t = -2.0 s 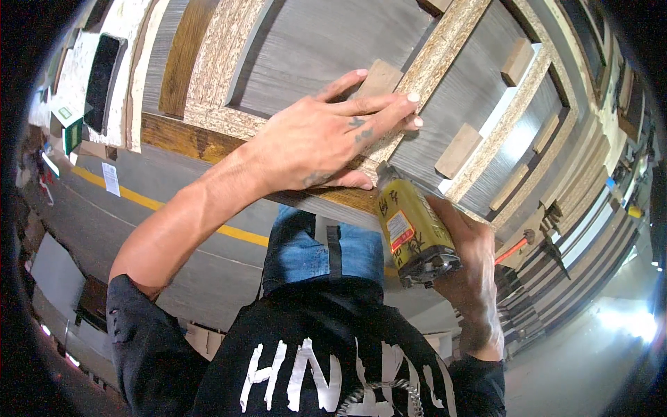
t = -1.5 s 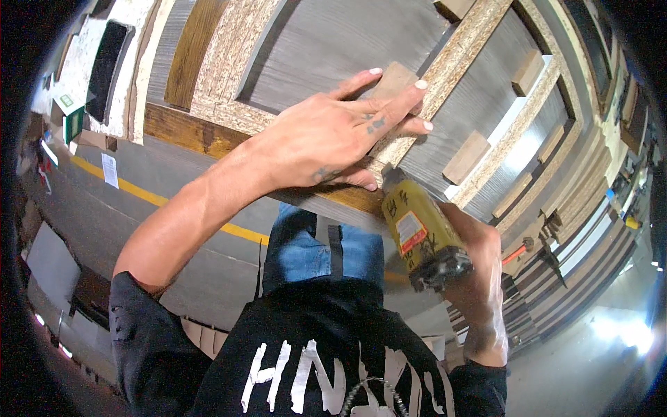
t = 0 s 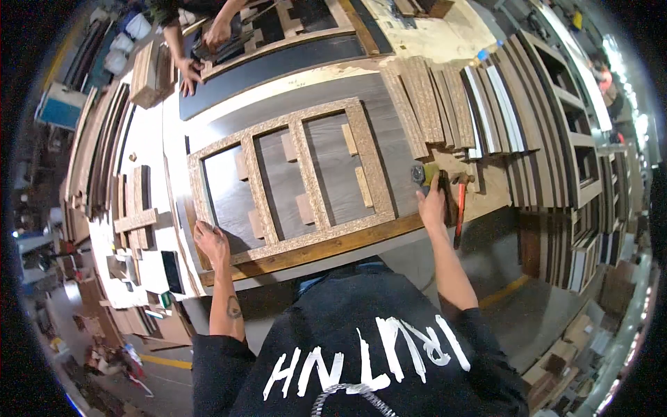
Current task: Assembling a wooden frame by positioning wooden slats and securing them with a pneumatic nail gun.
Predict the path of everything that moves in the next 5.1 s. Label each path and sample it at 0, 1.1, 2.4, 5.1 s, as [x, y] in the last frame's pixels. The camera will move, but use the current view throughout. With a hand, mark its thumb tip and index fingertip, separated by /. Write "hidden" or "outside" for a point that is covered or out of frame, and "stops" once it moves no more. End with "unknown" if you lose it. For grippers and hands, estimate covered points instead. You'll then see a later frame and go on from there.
yellow pneumatic nail gun: [427, 176] hidden [429, 179] [359, 228]
particleboard slat frame: [287, 177] [295, 190] [287, 182] hidden
left hand: [214, 229]/[198, 221] [171, 219]/[183, 208] [214, 221]/[198, 209] unknown
right hand: [417, 193]/[435, 176] [443, 147]/[411, 142] [376, 185]/[390, 181] [366, 241]/[353, 223]

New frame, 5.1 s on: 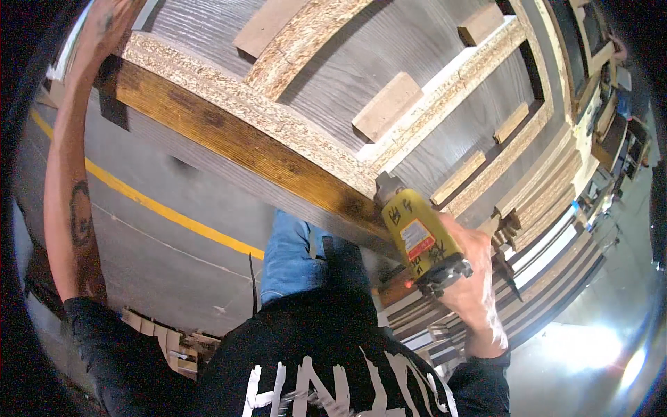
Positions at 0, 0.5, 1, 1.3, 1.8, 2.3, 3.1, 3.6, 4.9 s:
yellow pneumatic nail gun: [419, 235] [420, 238] [416, 228] [344, 172] [358, 167] [247, 56] outside outside hidden
particleboard slat frame: hidden hidden hidden [370, 14] outside outside outside outside [408, 29]
right hand: [408, 262]/[423, 221] [409, 258]/[420, 225] [389, 252]/[406, 205] [314, 233]/[347, 153] [346, 243]/[353, 148] [203, 151]/[248, 78] [183, 112]/[201, 35] [171, 99]/[188, 36] unknown

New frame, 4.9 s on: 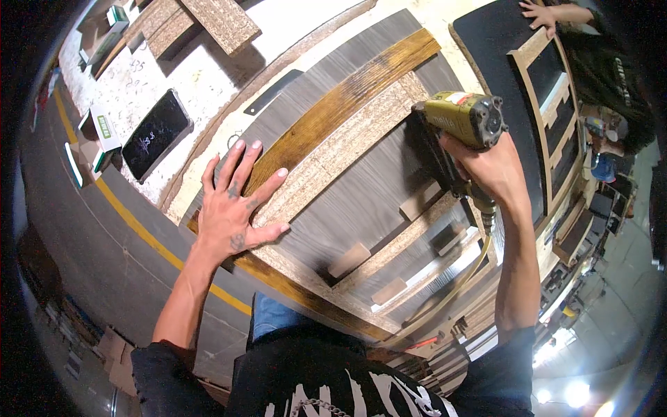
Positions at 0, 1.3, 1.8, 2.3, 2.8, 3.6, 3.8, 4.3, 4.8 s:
yellow pneumatic nail gun: [464, 120] [493, 231] [480, 229] [484, 229] [496, 274] [488, 284] [497, 278] [471, 308] [433, 330]
green and white nail box: [101, 136] [101, 136] [101, 136] [101, 136] [101, 136] [101, 136] [101, 136] [101, 136] [114, 149]
left hand: [286, 225]/[283, 174] [358, 174]/[336, 96] [348, 153]/[345, 89] [347, 157]/[342, 90] [337, 148]/[344, 93] [333, 142]/[345, 92] [377, 194]/[395, 150] [411, 335]/[390, 314] [112, 117]/[113, 110]
right hand: [447, 142]/[452, 119] [485, 247]/[494, 239] [477, 248]/[483, 229] [475, 252]/[483, 219] [480, 289]/[486, 272] [475, 293]/[482, 281] [493, 281]/[476, 272] [491, 296]/[467, 281] [486, 334]/[468, 342]

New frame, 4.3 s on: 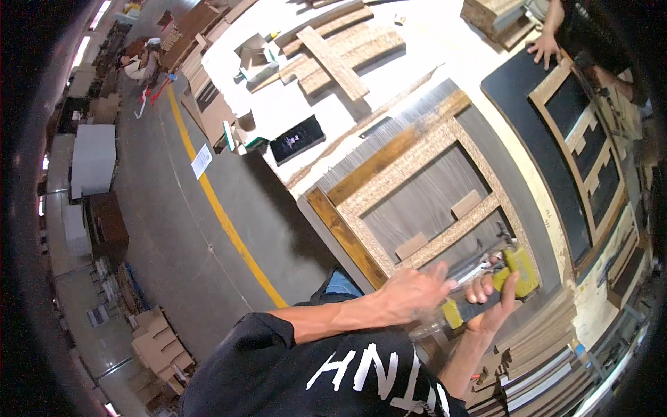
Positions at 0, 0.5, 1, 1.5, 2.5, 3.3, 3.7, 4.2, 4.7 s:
yellow pneumatic nail gun: [500, 279] [468, 299] [450, 323] [451, 335] [467, 367] [465, 360] [458, 336] [437, 300] [492, 225]
green and white nail box: [246, 133] [252, 146] [277, 119] [269, 119] stops
strip of metal nails: hidden hidden hidden [246, 109] [465, 354] hidden hidden hidden hidden
left hand: [449, 293]/[436, 274] [257, 123]/[257, 119] [274, 109]/[272, 105] [249, 103]/[248, 100] [391, 374]/[431, 368] [406, 312]/[414, 307] [356, 228]/[336, 194] [358, 229]/[349, 205] [415, 179]/[404, 136]
right hand: [520, 275]/[499, 259] [518, 321]/[495, 305] [503, 353]/[506, 314] [503, 366]/[508, 332] [484, 391]/[503, 355] [452, 358]/[461, 348] [437, 342]/[447, 342] [419, 319]/[428, 296] [472, 246]/[490, 217]

